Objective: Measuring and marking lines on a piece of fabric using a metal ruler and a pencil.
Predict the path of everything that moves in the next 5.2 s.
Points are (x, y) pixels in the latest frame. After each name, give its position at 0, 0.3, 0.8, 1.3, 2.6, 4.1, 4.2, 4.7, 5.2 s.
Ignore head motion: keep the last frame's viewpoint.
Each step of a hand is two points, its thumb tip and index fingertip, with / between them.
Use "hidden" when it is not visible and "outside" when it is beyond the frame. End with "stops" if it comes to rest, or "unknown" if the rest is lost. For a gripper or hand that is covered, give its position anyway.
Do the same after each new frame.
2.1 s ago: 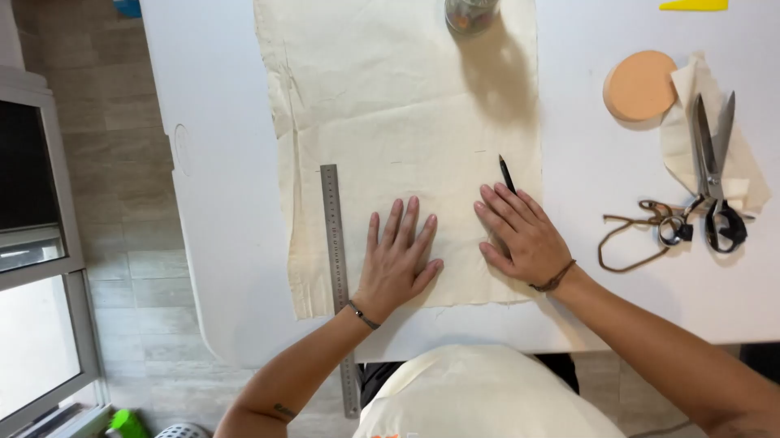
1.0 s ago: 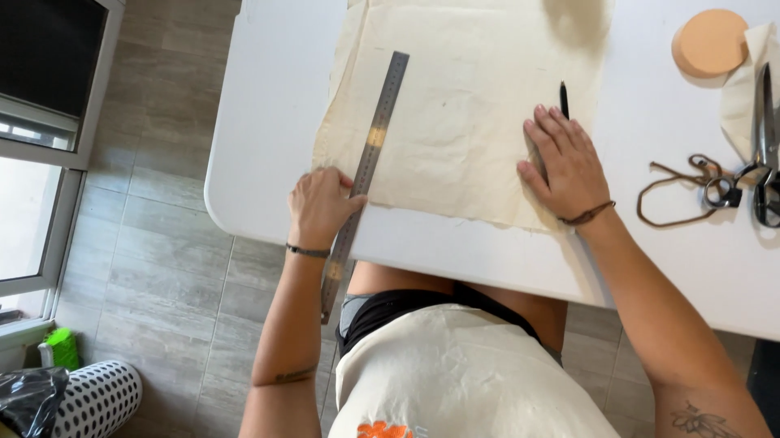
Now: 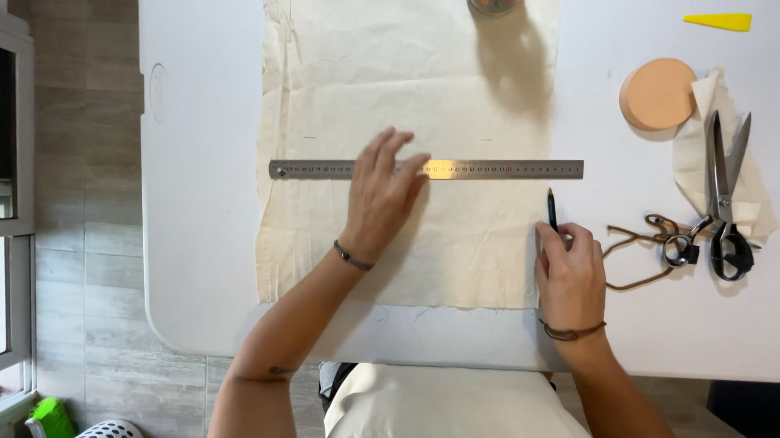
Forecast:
metal ruler: (427, 169) (425, 167) (425, 204) (432, 231) (438, 216) (426, 220) (425, 221) (422, 222) (430, 220)
black pencil: (555, 229) (588, 212) (522, 172) (544, 232) (549, 237) (543, 244) stops
left hand: (424, 173)/(425, 158) (448, 271)/(468, 217) (452, 322)/(470, 271) (435, 276)/(412, 237) (435, 284)/(415, 223) (396, 261)/(369, 226) (396, 264)/(370, 226) (393, 264)/(368, 225) (365, 243)/(372, 221)
right hand: (549, 251)/(544, 226) (590, 229)/(577, 202) (519, 180)/(502, 163) (514, 236)/(526, 220) (527, 235)/(533, 216) (539, 220)/(539, 226) (537, 223)/(540, 228) (540, 221)/(539, 228) (545, 220)/(539, 227)

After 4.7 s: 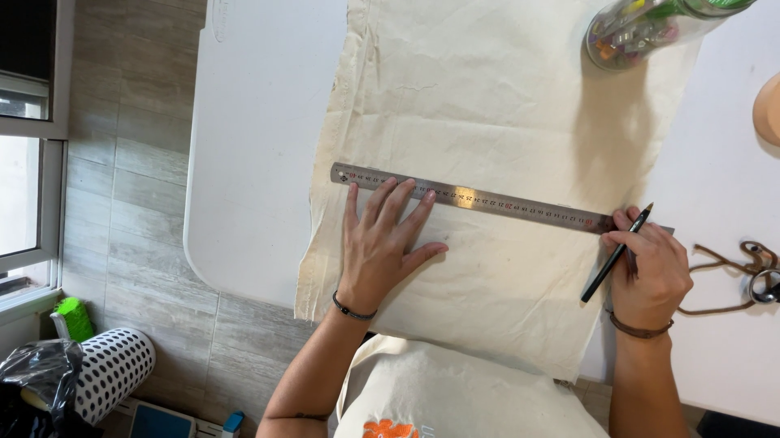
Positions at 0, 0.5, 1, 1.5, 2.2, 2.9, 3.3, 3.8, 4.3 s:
black pencil: (617, 253) (621, 252) (620, 251) (620, 254) (616, 254) (642, 251) (677, 256) (549, 137) (516, 129)
left hand: (450, 243)/(432, 196) (423, 214)/(435, 193) (485, 301)/(461, 229) (465, 241)/(444, 194) (446, 244)/(424, 194) (452, 238)/(431, 191) stops
right hand: (620, 226)/(617, 233) (627, 226)/(618, 233) (630, 226)/(619, 234) (631, 230)/(617, 236) (636, 234)/(612, 238) (628, 231)/(645, 234) (665, 239)/(678, 230) (516, 130)/(496, 125) (489, 125)/(487, 123)

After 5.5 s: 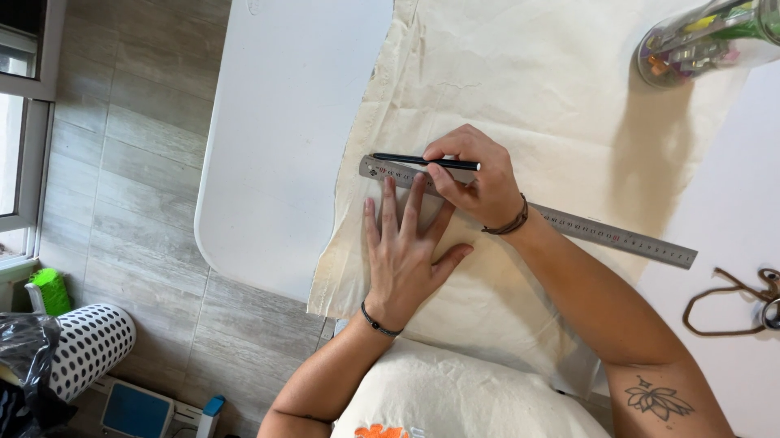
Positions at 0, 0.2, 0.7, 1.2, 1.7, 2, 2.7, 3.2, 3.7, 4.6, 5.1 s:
metal ruler: (522, 209) (522, 211) (525, 212) (530, 212) (534, 215) (546, 218) (541, 217) (534, 225) (555, 306) (561, 371) (603, 395)
black pencil: (424, 161) (440, 166) (474, 189) (540, 206) (606, 232) (659, 248) (683, 228) (662, 226) (723, 323) (598, 379) (630, 423)
large cream fabric piece: (524, 176) (524, 176) (524, 176) (524, 176) (524, 176) (524, 176) (524, 176) (524, 176) (524, 176) (524, 176) (497, 161)
left hand: (475, 243)/(457, 195) (476, 246)/(456, 198) (476, 245)/(457, 194) (475, 244)/(459, 194) (475, 243)/(465, 195) (478, 239)/(464, 196) (554, 278)/(548, 228) (555, 334)/(567, 255) (504, 315)/(511, 293) (550, 382)/(578, 350) (552, 343)/(594, 328)
right hand: (430, 162)/(428, 156) (442, 165)/(440, 163) (477, 188)/(473, 190) (542, 205)/(538, 207) (609, 228)/(606, 233) (670, 247)/(662, 249) (640, 253)/(654, 252) (624, 263)/(641, 251) (663, 318)/(678, 327) (517, 375)/(557, 387) (566, 428)/outside

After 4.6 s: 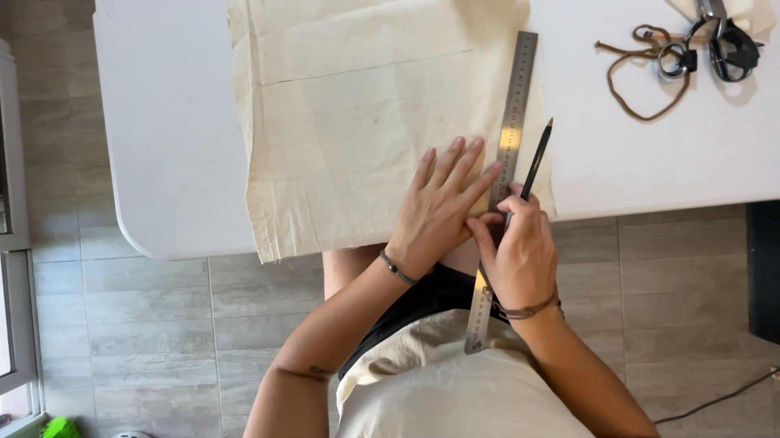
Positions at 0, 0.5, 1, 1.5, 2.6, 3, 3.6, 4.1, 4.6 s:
metal ruler: (501, 192) (540, 183) (506, 191) (499, 168) (510, 197) (507, 201) (502, 192) stops
black pencil: (531, 175) (575, 194) (526, 231) (518, 219) (571, 241) (564, 246) (557, 251) stops
large cream fabric piece: (390, 85) (385, 72) (374, 52) stops
left hand: (504, 216)/(503, 163) (486, 178)/(510, 140) (467, 105)/(466, 65) (463, 104)/(472, 63) (462, 110)/(479, 73) (463, 110)/(480, 73) (465, 109)/(477, 70) (459, 108)/(468, 70) (459, 116)/(468, 74)
right hand: (466, 220)/(501, 206) (533, 243)/(544, 229) (514, 261)/(507, 255) (505, 239)/(498, 238) (501, 234)/(535, 245) (496, 240)/(528, 249) (492, 246)/(525, 256) (492, 246)/(516, 262) (491, 248)/(515, 262)

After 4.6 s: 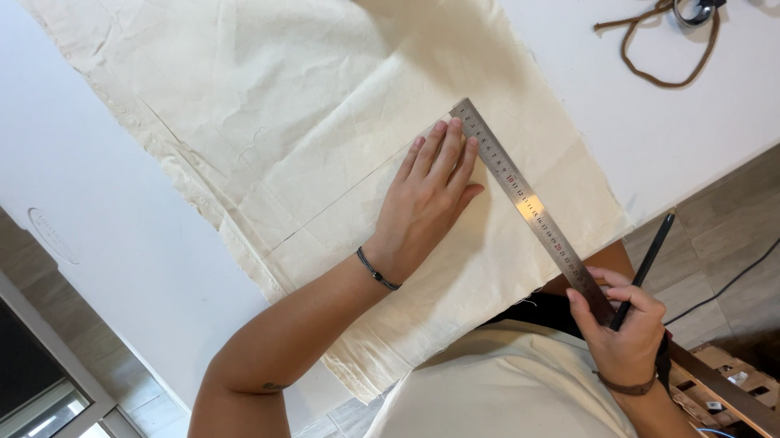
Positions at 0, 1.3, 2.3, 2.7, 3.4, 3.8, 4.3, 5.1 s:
metal ruler: (561, 249) (557, 239) (573, 257) (562, 209) (426, 143) (436, 134) stops
black pencil: (643, 270) (508, 74) (666, 276) (715, 127) (543, 41) (570, 16) (513, 9) (510, 52)
left hand: (480, 184)/(472, 141) (481, 175)/(475, 137) (473, 176)/(454, 166) (433, 252)/(407, 241) (501, 175)/(462, 137) (521, 166)/(471, 122) stops
right hand: (571, 293)/(605, 301) (500, 69)/(499, 73) (584, 315)/(627, 295) (618, 218)/(643, 179) (501, 112)/(498, 89) (513, 104)/(513, 65) outside/(500, 5) (522, 25)/(518, 37)

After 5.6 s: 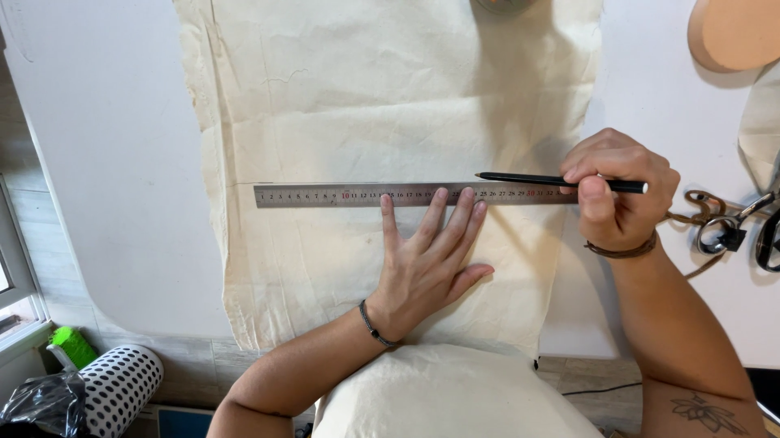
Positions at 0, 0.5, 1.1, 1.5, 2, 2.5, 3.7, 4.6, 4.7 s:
metal ruler: (451, 193) (451, 195) (449, 195) (451, 195) (451, 194) (453, 195) (445, 248) (455, 235) (454, 234)
black pencil: (561, 181) (530, 177) (569, 173) (438, 188) (424, 190) (530, 193) (548, 216) (544, 238) (541, 236)
large cream fabric piece: (390, 161) (390, 161) (390, 161) (390, 161) (390, 161) (390, 161) (390, 161) (396, 177) (387, 180)
left hand: (497, 268)/(484, 205) (497, 270)/(482, 204) (498, 271)/(483, 203) (495, 267)/(480, 206) (495, 265)/(478, 208) (498, 270)/(485, 205) (476, 289)/(476, 267) (219, 214)/(196, 206) (212, 224)/(190, 215)
right hand: (592, 173)/(579, 173) (559, 177)/(565, 169) (602, 172)/(592, 172) (452, 195)/(450, 182) (434, 195)/(436, 186) (549, 192)/(552, 190) (514, 260)/(529, 248) (511, 267)/(525, 266) (509, 267)/(522, 266)

